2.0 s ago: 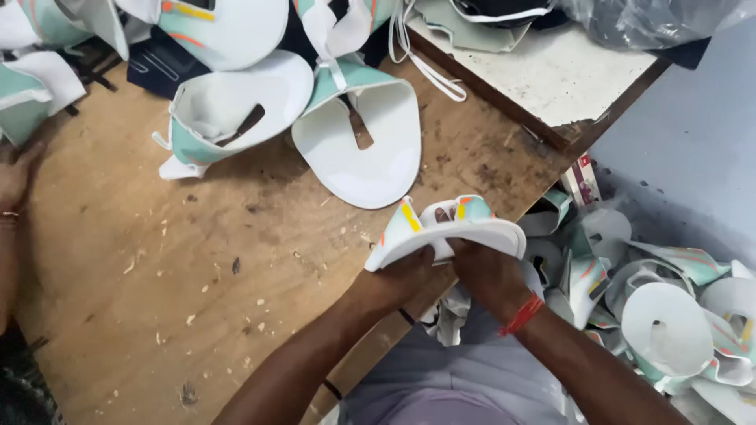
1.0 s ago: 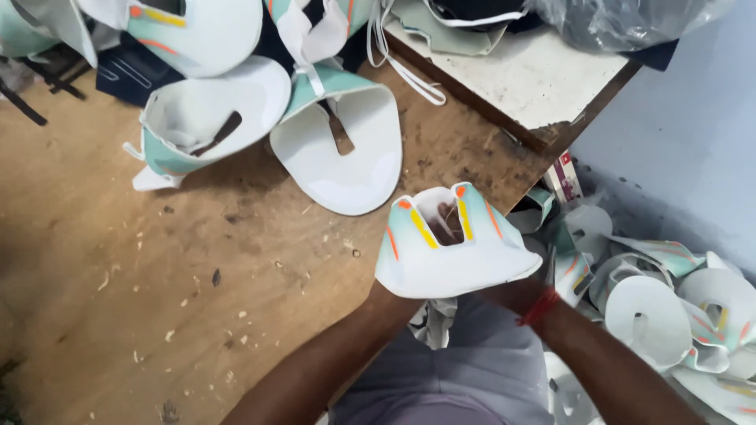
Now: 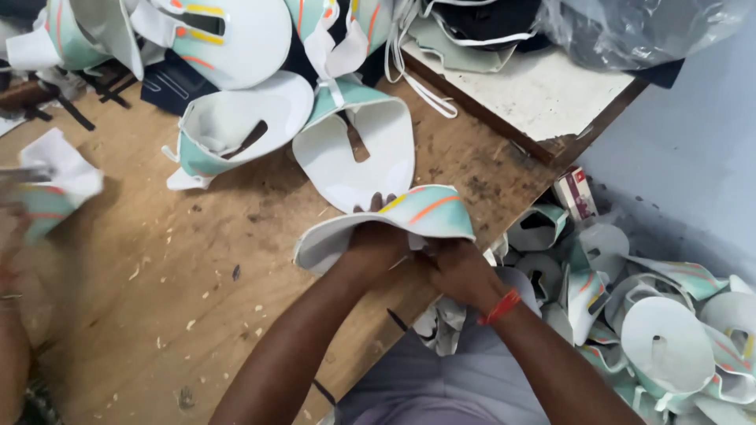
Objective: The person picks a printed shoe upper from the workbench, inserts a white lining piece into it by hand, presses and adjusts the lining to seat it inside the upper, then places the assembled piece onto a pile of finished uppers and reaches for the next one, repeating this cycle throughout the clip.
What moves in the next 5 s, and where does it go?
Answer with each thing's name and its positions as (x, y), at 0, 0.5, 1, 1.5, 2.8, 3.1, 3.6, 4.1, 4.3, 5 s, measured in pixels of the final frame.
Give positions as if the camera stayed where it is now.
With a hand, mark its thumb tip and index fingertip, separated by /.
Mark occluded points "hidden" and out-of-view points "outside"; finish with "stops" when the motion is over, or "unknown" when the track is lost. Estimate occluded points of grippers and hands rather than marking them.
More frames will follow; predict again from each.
white and mint shoe upper with orange stripes: (396, 222) (392, 224) (398, 211) (393, 219) (443, 223) (462, 224) (460, 221) (464, 224) (462, 225) (452, 204)
left hand: (406, 243)/(408, 206) (424, 245)/(425, 202) (416, 234)/(420, 205) (417, 249)/(409, 214) (426, 262)/(427, 220) (414, 248)/(418, 214) (405, 242)/(425, 217) (449, 285)/(431, 230) (448, 290)/(434, 238) (453, 329)/(442, 305)
right hand: (424, 264)/(424, 242) (435, 256)/(423, 223) (449, 229)/(439, 213) (431, 266)/(428, 234) (435, 237)/(428, 219) (447, 231)/(438, 211) (436, 240)/(435, 214) (447, 256)/(446, 242) (449, 288)/(436, 274) (400, 244)/(402, 234)

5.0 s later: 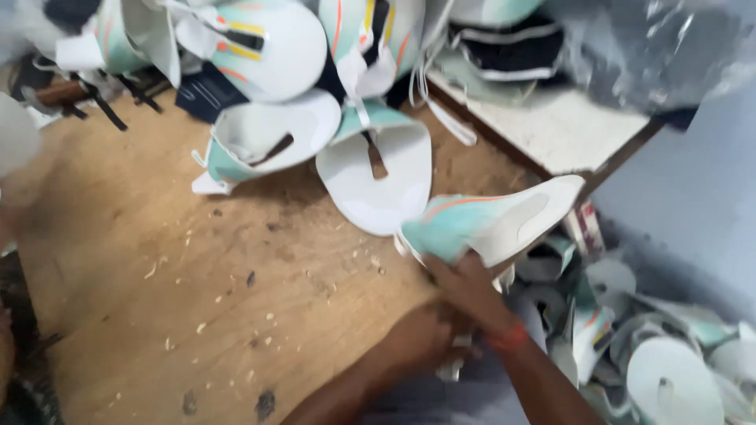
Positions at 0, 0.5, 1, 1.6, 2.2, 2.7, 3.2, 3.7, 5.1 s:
white and mint shoe upper with orange stripes: (487, 224) (481, 242) (543, 249) (563, 281) (490, 276) (628, 354) (700, 394) stops
white and mint shoe upper with orange stripes: (374, 163) (374, 163) (374, 163) (374, 163) (374, 163) (374, 163) (393, 171) (466, 301) (410, 213)
left hand: (473, 349)/(462, 325) (487, 339)/(469, 290) (521, 371)/(504, 320) (529, 365)/(518, 335) outside (370, 266)/(367, 288) (386, 214)/(346, 196) (502, 375)/(492, 355) (426, 254)/(436, 219)
right hand: (427, 260)/(428, 251) (559, 281)/(537, 267) (614, 287)/(559, 275) (628, 325)/(585, 307) outside unknown

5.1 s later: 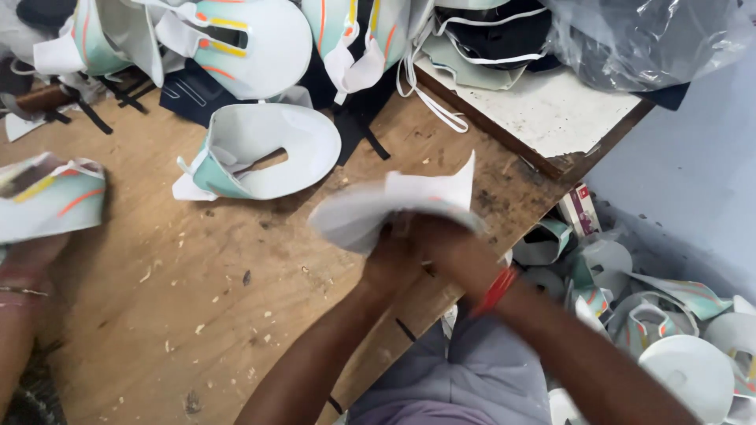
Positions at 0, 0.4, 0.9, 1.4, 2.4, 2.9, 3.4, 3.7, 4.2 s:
white and mint shoe upper with orange stripes: (399, 207) (470, 198) (482, 169) (483, 179) (490, 231) (450, 188) (458, 242) (457, 214) (490, 208)
left hand: (418, 247)/(426, 211) (443, 247)/(444, 209) (469, 236)/(464, 214) (477, 250)/(475, 226) (476, 260)/(478, 241) (473, 248)/(478, 236) (442, 282)/(437, 266) (448, 234)/(451, 233) (473, 222)/(465, 215)
right hand: (433, 253)/(419, 229) (468, 214)/(466, 191) (456, 205)/(450, 198) (477, 228)/(486, 226) (478, 233)/(480, 222) (470, 267)/(463, 235) (460, 280)/(457, 243) (468, 266)/(457, 234) (476, 256)/(475, 219)

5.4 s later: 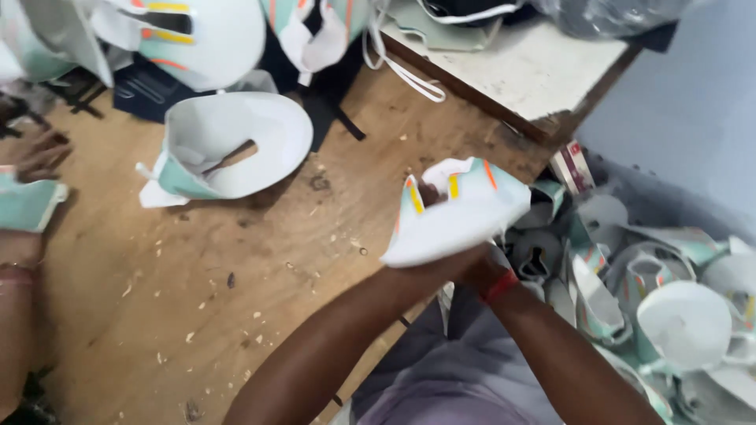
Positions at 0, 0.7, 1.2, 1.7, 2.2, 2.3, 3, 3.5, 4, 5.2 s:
white and mint shoe upper with orange stripes: (457, 213) (392, 209) (406, 205) (394, 206) (394, 196) (394, 199) (389, 210) (458, 210) (483, 185) (482, 198)
left hand: (429, 194)/(425, 176) (399, 218)/(400, 191) (417, 208)/(424, 183) (405, 200)/(408, 183) (410, 227)/(408, 187) (415, 227)/(398, 187) (426, 238)/(416, 211) (433, 217)/(424, 173) (423, 214)/(432, 201) (421, 209)/(433, 191)
right hand: (433, 254)/(429, 220) (418, 216)/(416, 196) (441, 206)/(437, 187) (441, 219)/(431, 198) (424, 255)/(416, 205) (432, 238)/(424, 224) (455, 188)/(435, 166) (423, 284)/(411, 268) (459, 207)/(450, 182) (442, 205)/(446, 196)

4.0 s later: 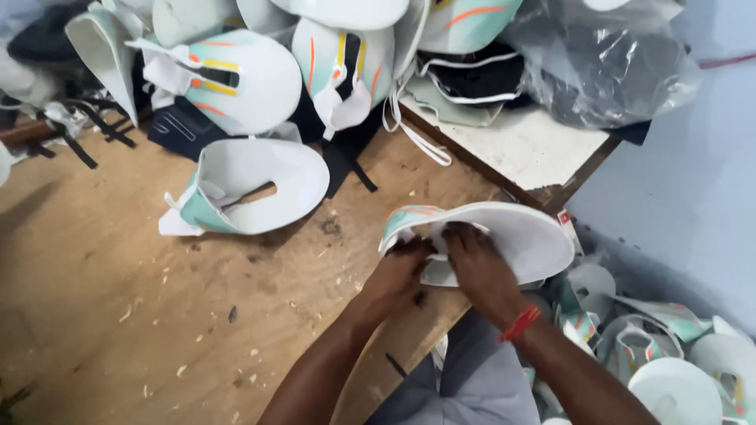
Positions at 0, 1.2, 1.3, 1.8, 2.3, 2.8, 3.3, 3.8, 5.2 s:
white and mint shoe upper with orange stripes: (482, 236) (480, 247) (480, 248) (487, 254) (496, 261) (488, 267) (458, 276) (558, 289) hidden
white and mint shoe upper with cream interior: hidden hidden hidden hidden (384, 138) (384, 138) (384, 138) (384, 138) (433, 334)
left hand: (426, 258)/(435, 247) (424, 254)/(435, 238) (418, 270)/(434, 239) (436, 268)/(445, 248) (435, 303)/(446, 273) (462, 342)/(456, 281) (457, 364)/(440, 335) (483, 288)/(482, 262) (389, 223)/(355, 194)
right hand: (460, 254)/(452, 231) (442, 251)/(446, 244) (449, 250)/(446, 238) (450, 252)/(447, 242) (476, 275)/(457, 251) (469, 308)/(449, 299) (427, 302)/(423, 285) (384, 354)/(375, 343) (508, 343)/(485, 305)

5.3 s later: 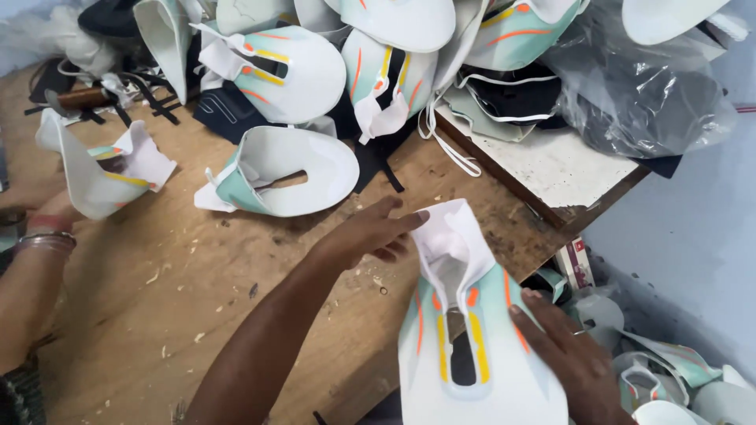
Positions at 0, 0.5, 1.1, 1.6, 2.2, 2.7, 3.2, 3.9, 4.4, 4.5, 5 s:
white and mint shoe upper with cream interior: (467, 325) (461, 325) (442, 245) (399, 225) (438, 277) (483, 204) (500, 232) (466, 231) (501, 214) (483, 227) (493, 269)
left hand: (423, 214)/(400, 207) (385, 220)/(386, 176) (445, 353)/(445, 347) (444, 264)/(450, 240) (448, 245)/(450, 228) (447, 251)/(449, 239) (453, 261)/(457, 234) (470, 294)/(464, 290) (477, 282)/(473, 258) (483, 281)/(479, 251) (505, 288)/(494, 243)
right hand: (535, 350)/(517, 308) (536, 341)/(510, 302) (505, 255)/(504, 246) (442, 321)/(435, 296) (464, 325)/(460, 290) (484, 241)/(477, 234) (480, 256)/(485, 234) (469, 253)/(466, 231) (466, 235)/(466, 221) (473, 246)/(468, 229) (479, 273)/(471, 252)

